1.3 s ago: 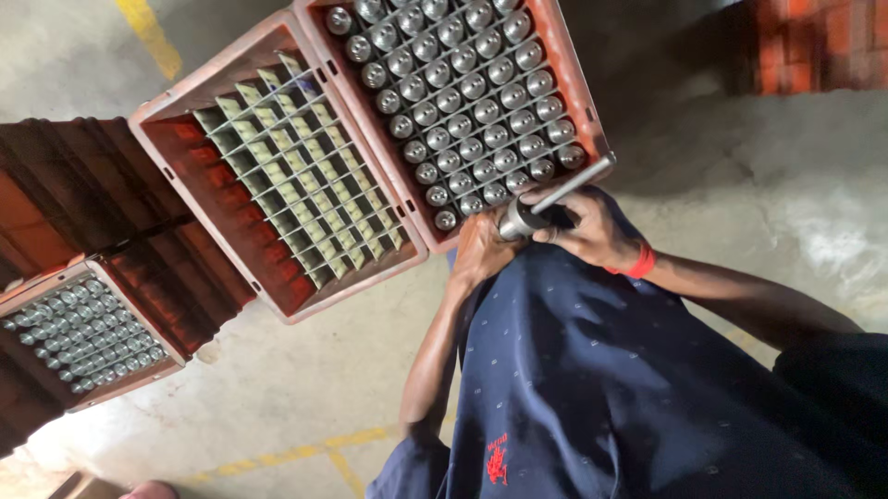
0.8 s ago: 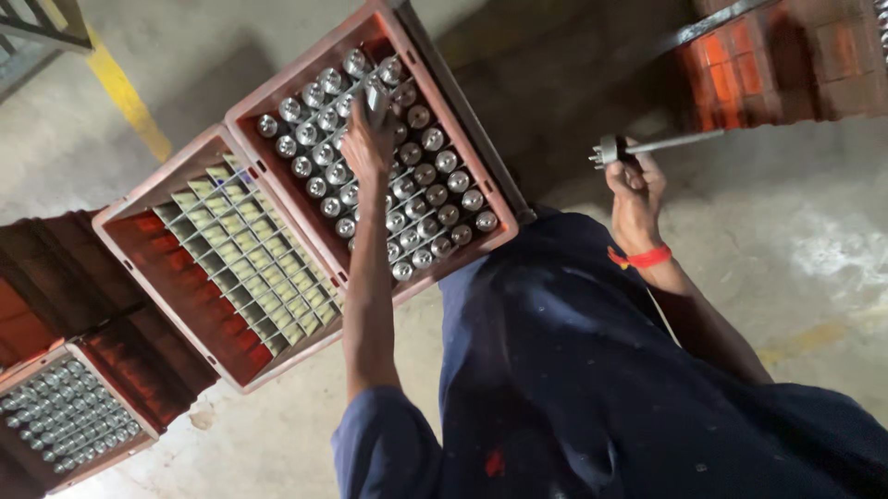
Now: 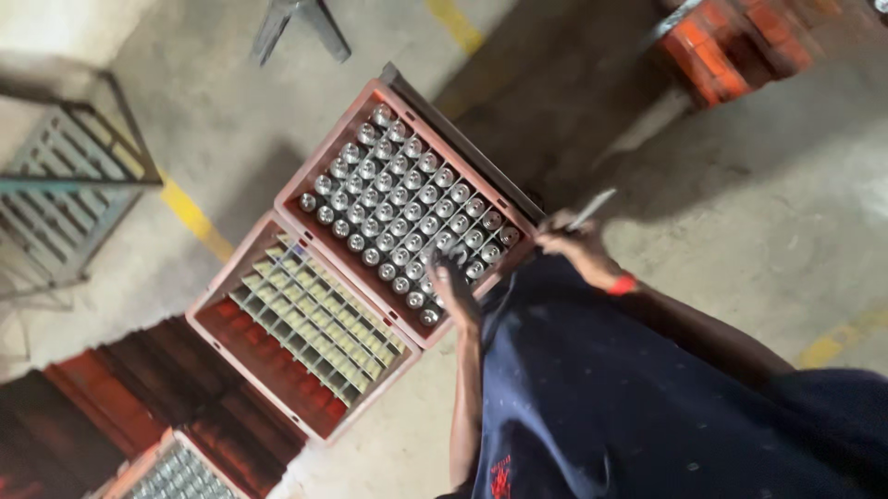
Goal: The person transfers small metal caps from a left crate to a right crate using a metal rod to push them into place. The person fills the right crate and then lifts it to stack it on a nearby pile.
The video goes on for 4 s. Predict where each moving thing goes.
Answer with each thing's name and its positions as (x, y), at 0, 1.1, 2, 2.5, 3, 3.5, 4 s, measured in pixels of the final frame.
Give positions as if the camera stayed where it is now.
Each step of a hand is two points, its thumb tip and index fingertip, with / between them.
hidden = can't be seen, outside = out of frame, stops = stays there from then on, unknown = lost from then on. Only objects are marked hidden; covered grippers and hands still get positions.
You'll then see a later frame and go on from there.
metal rod tool with pronged head: (583, 215) (495, 270) (599, 132) (599, 127) (737, 3) hidden hidden
red crate filled with metal caps: (405, 211) (406, 234) (520, 215) (525, 190) (655, 85) outside outside
left hand: (446, 257)/(433, 239) (491, 299)/(471, 291) (461, 252)/(466, 257) (490, 220)/(488, 223) (594, 131)/(580, 139) outside outside
right hand: (542, 236)/(544, 233) (477, 288)/(486, 288) (610, 148)/(614, 146) (610, 140)/(614, 142) (743, 6)/(735, 14) outside outside

